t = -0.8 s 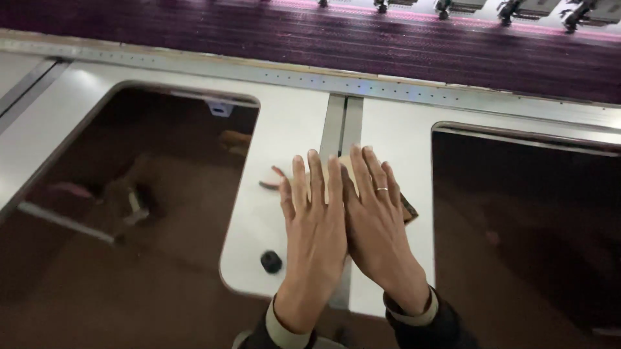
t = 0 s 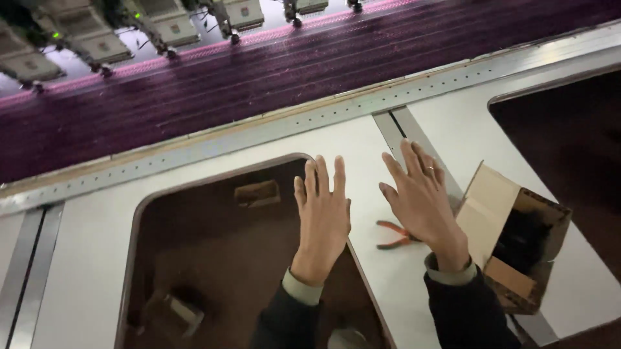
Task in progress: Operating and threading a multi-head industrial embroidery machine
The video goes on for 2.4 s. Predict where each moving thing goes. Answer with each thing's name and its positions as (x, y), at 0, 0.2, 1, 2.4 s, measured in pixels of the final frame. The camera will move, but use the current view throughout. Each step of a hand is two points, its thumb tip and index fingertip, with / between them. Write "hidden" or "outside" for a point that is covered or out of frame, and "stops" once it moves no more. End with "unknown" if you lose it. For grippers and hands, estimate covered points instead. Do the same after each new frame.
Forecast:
loose pink thread: hidden hidden (280, 23) (289, 50)
left hand: (344, 201)/(340, 158) (324, 171)/(319, 133) (312, 75)/(307, 55) (315, 61)/(315, 56)
right hand: (382, 188)/(386, 159) (360, 150)/(368, 126) (322, 72)/(329, 59) (322, 30)/(320, 30)

